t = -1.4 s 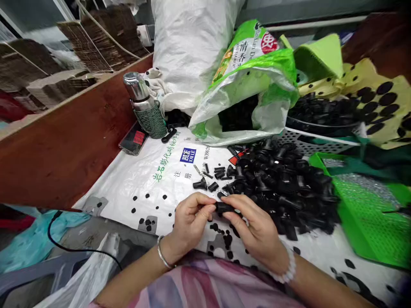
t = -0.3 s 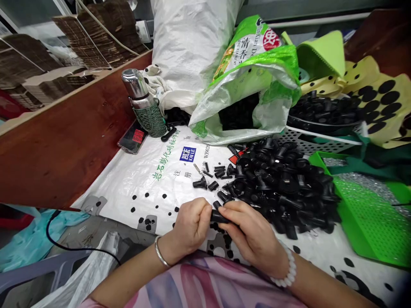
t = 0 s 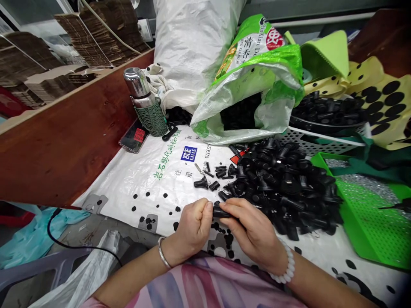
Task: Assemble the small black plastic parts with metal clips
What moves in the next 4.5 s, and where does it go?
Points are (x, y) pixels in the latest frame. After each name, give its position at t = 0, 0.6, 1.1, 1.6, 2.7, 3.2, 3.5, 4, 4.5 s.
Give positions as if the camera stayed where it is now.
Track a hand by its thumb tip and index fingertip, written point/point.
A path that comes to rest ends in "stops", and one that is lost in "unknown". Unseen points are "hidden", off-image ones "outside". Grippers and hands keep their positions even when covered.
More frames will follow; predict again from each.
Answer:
black plastic cylinder: (220, 211) (221, 219) (215, 217) (216, 214) (216, 214) (219, 209) (218, 211) (216, 207) (195, 195)
left hand: (209, 203)/(206, 220) (211, 212)/(210, 223) (205, 207)/(205, 220) (206, 203)/(204, 218) (211, 201)/(205, 218) (209, 203)/(205, 218) (207, 207)/(206, 221) (209, 202)/(213, 210) (195, 196)/(195, 190)
right hand: (227, 218)/(220, 208) (222, 219)/(216, 215) (216, 216)/(212, 217) (218, 218)/(212, 211) (220, 221)/(215, 209) (221, 216)/(216, 210) (217, 213)/(214, 215) (214, 210)/(209, 204) (208, 174)/(209, 178)

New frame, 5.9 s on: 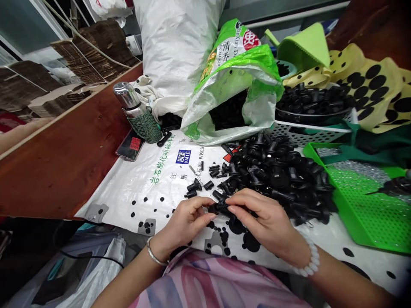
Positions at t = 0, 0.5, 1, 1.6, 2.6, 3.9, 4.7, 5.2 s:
black plastic cylinder: (215, 209) (217, 213) (219, 211) (222, 220) (226, 213) (225, 216) (218, 219) (216, 218)
left hand: (215, 215)/(216, 205) (219, 218)/(221, 210) (218, 215)/(223, 207) (222, 223)/(226, 219) (219, 215)/(218, 208) (215, 217)/(218, 216) (209, 208)/(203, 225) (205, 213)/(201, 227)
right hand: (232, 206)/(223, 206) (229, 211)/(222, 212) (228, 208)/(229, 218) (234, 220)/(230, 223) (226, 220)/(222, 208) (229, 218)/(221, 216) (224, 223)/(216, 215) (217, 218)/(212, 214)

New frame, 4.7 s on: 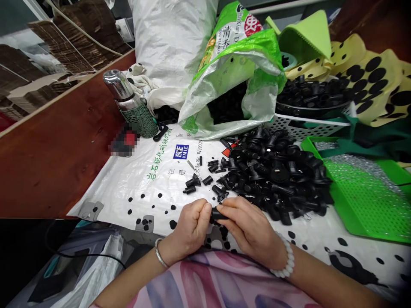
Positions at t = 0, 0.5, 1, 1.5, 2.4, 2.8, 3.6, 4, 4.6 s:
black plastic cylinder: (218, 215) (216, 213) (208, 213) (206, 208) (193, 208) stops
black plastic cylinder: (213, 169) (213, 169) (213, 169) (213, 169) (213, 169) (213, 169) (205, 180) (209, 200) (215, 200)
small black plastic insert: (220, 171) (220, 171) (220, 171) (220, 171) (205, 183) (196, 190) (178, 186) (196, 195) (207, 200)
left hand: (209, 204)/(203, 221) (205, 209)/(201, 223) (197, 204)/(192, 220) (195, 198)/(192, 215) (177, 193)/(177, 201) (193, 194)/(196, 191) (176, 192)/(175, 180) (196, 204)/(194, 187) (204, 205)/(206, 200)
right hand: (224, 219)/(217, 211) (218, 214)/(212, 210) (207, 215)/(205, 217) (199, 219)/(199, 206) (213, 166)/(215, 171) (197, 187)/(194, 190) (201, 183)/(195, 177) (209, 204)/(202, 196) (221, 202)/(210, 194)

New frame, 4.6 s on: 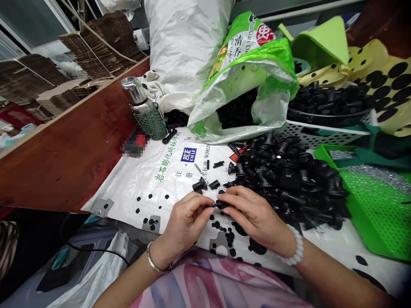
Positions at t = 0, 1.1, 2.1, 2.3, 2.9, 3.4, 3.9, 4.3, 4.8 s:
black plastic cylinder: (222, 204) (223, 206) (223, 212) (223, 210) (195, 201) (196, 204) stops
black plastic cylinder: (215, 184) (215, 184) (215, 184) (215, 184) (215, 184) (215, 184) (209, 184) (180, 175) (195, 189)
small black ribbed insert: (218, 164) (218, 164) (218, 164) (218, 164) (218, 164) (218, 164) (218, 164) (215, 164) (205, 179)
left hand: (212, 209)/(214, 204) (211, 197)/(210, 212) (210, 202)/(211, 216) (212, 200)/(211, 214) (185, 194)/(185, 205) (198, 185)/(195, 185) (213, 186)/(212, 184) (179, 180)/(179, 176) (195, 195)/(195, 186)
right hand: (228, 207)/(217, 199) (231, 209)/(222, 199) (227, 215)/(219, 214) (226, 213)/(217, 212) (245, 190)/(239, 180) (246, 188)/(239, 180) (229, 174)/(225, 170) (212, 166)/(217, 163) (210, 182)/(206, 178)

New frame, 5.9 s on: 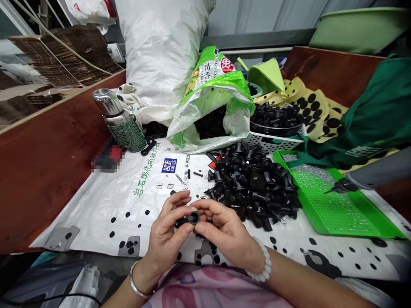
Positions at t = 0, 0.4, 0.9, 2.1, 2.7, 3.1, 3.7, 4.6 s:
black plastic cylinder: (193, 218) (199, 221) (197, 224) (198, 232) (197, 229) (198, 230) (201, 222) (153, 218)
left hand: (191, 223)/(195, 211) (190, 224)/(195, 213) (186, 218)/(186, 223) (185, 218)/(186, 237) (185, 222)/(187, 237) (186, 222)/(189, 234) (169, 220)/(184, 225) (157, 220)/(156, 211)
right hand: (197, 225)/(191, 206) (201, 225)/(196, 215) (206, 232)/(195, 218) (202, 240)/(195, 227) (202, 232)/(195, 230) (204, 237)/(195, 225) (205, 226)/(199, 215) (200, 205)/(194, 197)

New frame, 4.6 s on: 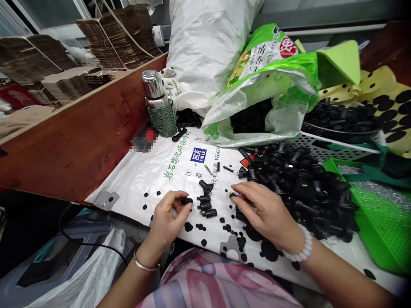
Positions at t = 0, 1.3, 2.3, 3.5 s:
black plastic cylinder: (186, 201) (196, 200) stops
thin black pin: (228, 169) (244, 186) (262, 178) (241, 183)
left hand: (189, 204)/(187, 195) (196, 172)/(197, 168) (218, 184)/(218, 182) (214, 168)/(214, 168)
right hand: (237, 199)/(231, 190) (250, 188)/(247, 188) (275, 186)/(269, 176) (251, 185)/(242, 180)

